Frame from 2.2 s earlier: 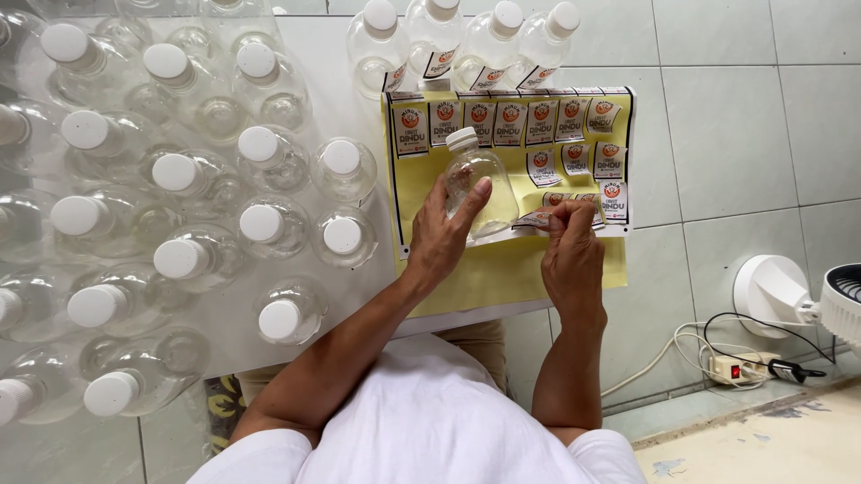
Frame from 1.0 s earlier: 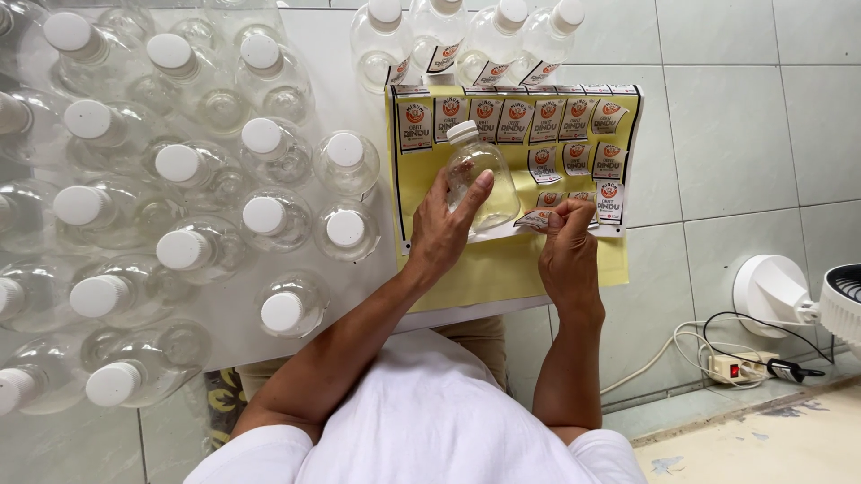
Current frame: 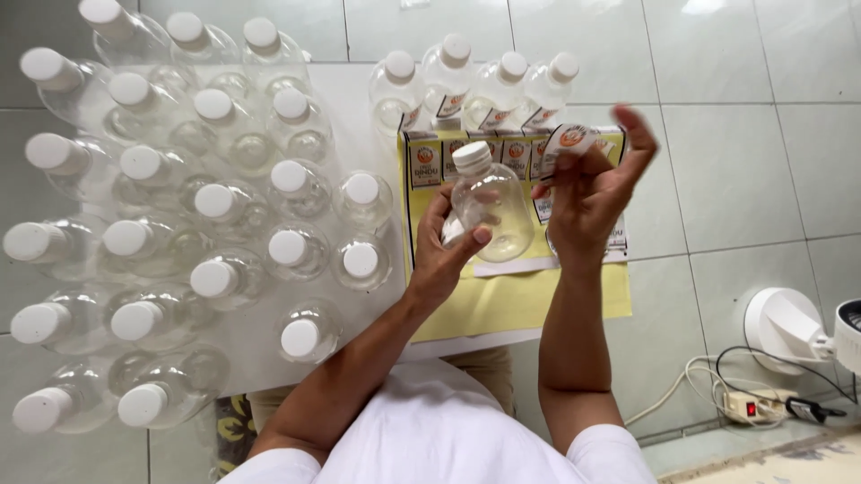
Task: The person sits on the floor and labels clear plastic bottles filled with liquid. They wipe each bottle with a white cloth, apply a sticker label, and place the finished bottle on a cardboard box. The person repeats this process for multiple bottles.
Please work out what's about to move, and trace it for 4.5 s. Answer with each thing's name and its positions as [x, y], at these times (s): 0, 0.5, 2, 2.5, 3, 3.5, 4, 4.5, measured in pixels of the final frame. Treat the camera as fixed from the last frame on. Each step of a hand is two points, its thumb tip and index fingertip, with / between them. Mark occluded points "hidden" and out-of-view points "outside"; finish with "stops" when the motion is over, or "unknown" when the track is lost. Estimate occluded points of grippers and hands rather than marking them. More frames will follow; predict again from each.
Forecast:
clear plastic bottle with white cap: [488, 204] [485, 192] [469, 189] [472, 176] [461, 168] stops
white sticker label with orange logo: [569, 145] [551, 141] [583, 175] [523, 197] [519, 194] [545, 180] [521, 200] [494, 199]
left hand: [492, 231]/[476, 183] [473, 222]/[459, 165] [461, 218]/[454, 163] [462, 207]/[456, 164] [448, 198]/[442, 155] [450, 198]/[443, 156] [456, 198]/[444, 160] [467, 202]/[441, 155]
right hand: [569, 152]/[628, 112] [538, 181]/[564, 135] [597, 172]/[597, 168] [532, 186]/[560, 163] [524, 196]/[528, 188] [553, 179]/[549, 182] [527, 188]/[531, 195] [512, 186]/[505, 186]

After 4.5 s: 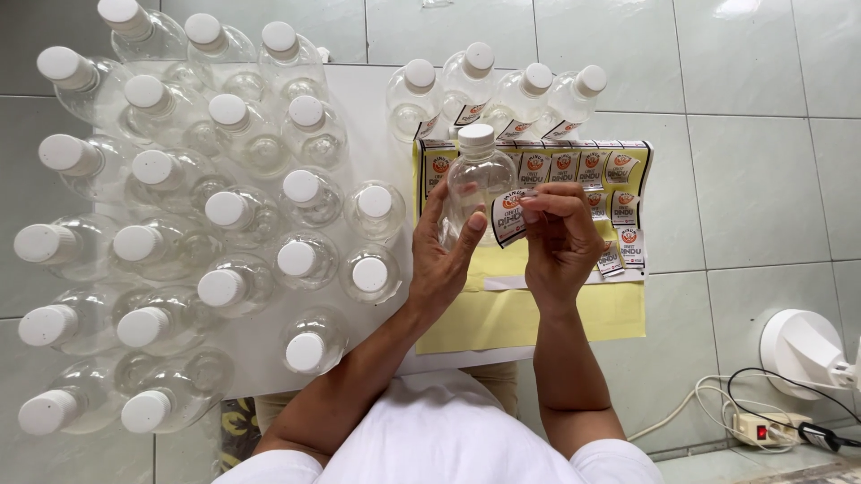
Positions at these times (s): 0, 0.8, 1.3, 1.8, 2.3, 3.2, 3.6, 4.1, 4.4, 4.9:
clear plastic bottle with white cap: [480, 186] [477, 184] [476, 184] [471, 185] stops
white sticker label with orange logo: [511, 215] [505, 209] [503, 207] [499, 208] [497, 204] [497, 204] [497, 203] [495, 202] [488, 197] [483, 199]
left hand: [484, 217]/[458, 166] [479, 217]/[451, 165] [482, 219]/[445, 164] [479, 216]/[440, 161] [476, 212]/[435, 159] [475, 211]/[432, 158] [475, 210]/[435, 159] [474, 210]/[435, 161] [461, 208]/[443, 165] [449, 201]/[456, 170]
right hand: [530, 202]/[523, 202] [525, 201]/[516, 198] [519, 199]/[511, 193] [513, 197]/[507, 188] [503, 201]/[499, 184] [496, 205]/[500, 181] [496, 204]/[499, 179] [493, 208]/[493, 175] [534, 256]/[524, 180] [470, 243]/[471, 222]

